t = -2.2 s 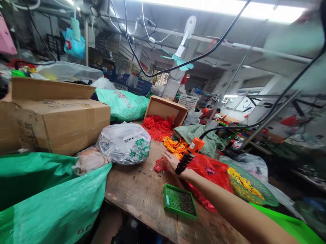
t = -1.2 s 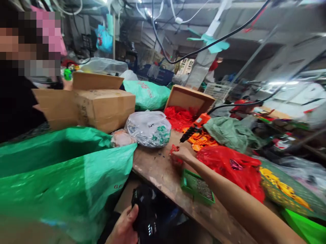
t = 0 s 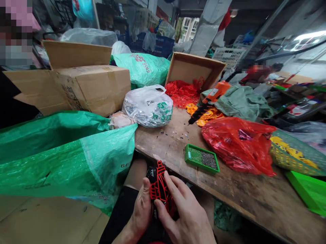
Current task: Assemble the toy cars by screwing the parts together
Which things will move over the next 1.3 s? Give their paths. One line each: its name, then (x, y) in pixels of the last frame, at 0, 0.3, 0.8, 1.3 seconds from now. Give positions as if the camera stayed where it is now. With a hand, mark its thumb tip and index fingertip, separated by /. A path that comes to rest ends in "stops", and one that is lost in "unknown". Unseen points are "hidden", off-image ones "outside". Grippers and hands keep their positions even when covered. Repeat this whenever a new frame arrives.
black toy car body: (154, 192) (155, 194) (162, 198) (166, 206)
red toy car roll cage: (160, 190) (162, 192) (171, 201) (177, 210)
left hand: (148, 177)/(162, 178) (152, 181)/(164, 185) (160, 183)/(171, 185) (164, 188)/(176, 203)
right hand: (162, 199)/(164, 172) (165, 201)/(164, 175) (172, 184)/(172, 168) (171, 188)/(170, 180)

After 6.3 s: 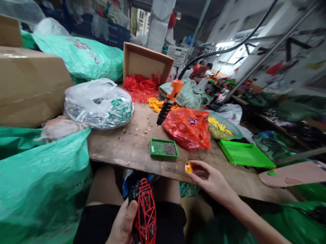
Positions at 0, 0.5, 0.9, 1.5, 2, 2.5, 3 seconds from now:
black toy car body: (139, 209) (146, 214) (155, 213) (162, 215) (163, 216) (159, 229) (143, 242)
red toy car roll cage: (146, 211) (155, 233) hidden hidden hidden outside outside
yellow toy car hood: (188, 168) (156, 194) (165, 200) (170, 199) (171, 200) (169, 216) (153, 211)
left hand: (135, 198)/(143, 197) (150, 212)/(148, 191) (163, 224)/(152, 195) (170, 222)/(154, 196) (168, 221)/(154, 199) (169, 236)/(164, 208) (146, 223)/(160, 227)
right hand: (188, 172)/(186, 164) (156, 202)/(157, 184) (166, 212)/(162, 189) (176, 219)/(169, 196) (183, 233)/(173, 199) (172, 229)/(159, 202) (150, 221)/(155, 207)

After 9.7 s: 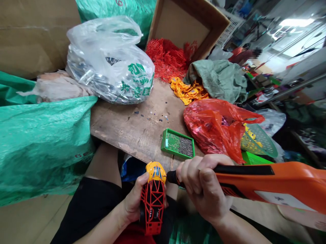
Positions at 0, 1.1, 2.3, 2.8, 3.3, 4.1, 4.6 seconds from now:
orange and black electric screwdriver: (250, 182) (231, 169) (216, 116) (211, 117) (216, 116) (249, 171) (220, 164)
black toy car body: (151, 205) (152, 202) (152, 193) (153, 192) (153, 192) (152, 204) (151, 204)
red toy car roll cage: (154, 205) (154, 204) (154, 194) (154, 193) (154, 193) (155, 204) (154, 204)
right hand: (204, 167)/(203, 175) (188, 158)/(194, 169) (195, 108)/(197, 114) (191, 108)/(193, 115) (195, 107)/(196, 114) (191, 159)/(194, 162) (174, 157)/(178, 160)

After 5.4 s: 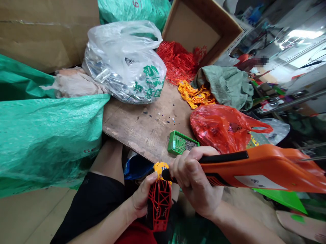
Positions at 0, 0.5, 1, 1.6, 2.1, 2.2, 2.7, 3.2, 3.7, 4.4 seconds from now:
orange and black electric screwdriver: (239, 169) (231, 161) (208, 160) (281, 161) (263, 129) (276, 117) (241, 71) stops
black toy car body: (158, 203) (158, 202) (156, 202) (158, 203) (161, 206) (162, 208) (167, 227) outside outside outside
red toy car roll cage: (161, 204) (160, 203) (159, 202) (160, 204) (163, 207) (165, 210) (170, 233) outside outside outside
yellow toy car hood: (162, 171) (161, 171) (159, 170) (163, 173) (166, 176) (167, 177) (176, 196) (181, 221) (178, 221) outside
left hand: (156, 170)/(169, 185) (157, 171)/(168, 177) (157, 172)/(166, 180) (156, 173)/(168, 187) (157, 176)/(172, 199) (158, 177)/(174, 202) (164, 196)/(180, 214) (175, 229)/(185, 233) (173, 234)/(185, 234) outside/(184, 231)
right hand: (188, 159)/(192, 163) (184, 156)/(188, 159) (171, 155)/(176, 158) (223, 141)/(224, 154) (226, 123)/(226, 120) (232, 119)/(235, 112) (182, 190)/(175, 175) (178, 226)/(179, 214) (178, 237)/(175, 214) outside

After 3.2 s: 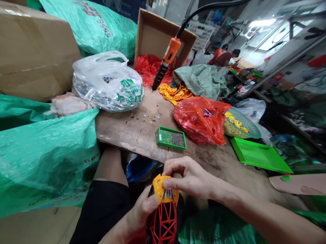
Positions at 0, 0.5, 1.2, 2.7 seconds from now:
black toy car body: (161, 217) (159, 221) (162, 217) (166, 199)
red toy car roll cage: (165, 221) (162, 224) (160, 243) hidden
yellow toy car hood: (165, 189) (164, 191) (179, 217) (170, 189)
left hand: (159, 194)/(174, 201) (157, 196)/(173, 201) (165, 237)/(171, 198) (163, 197)/(159, 181)
right hand: (159, 189)/(164, 186) (163, 199)/(162, 187) (180, 220)/(173, 196) (162, 189)/(165, 184)

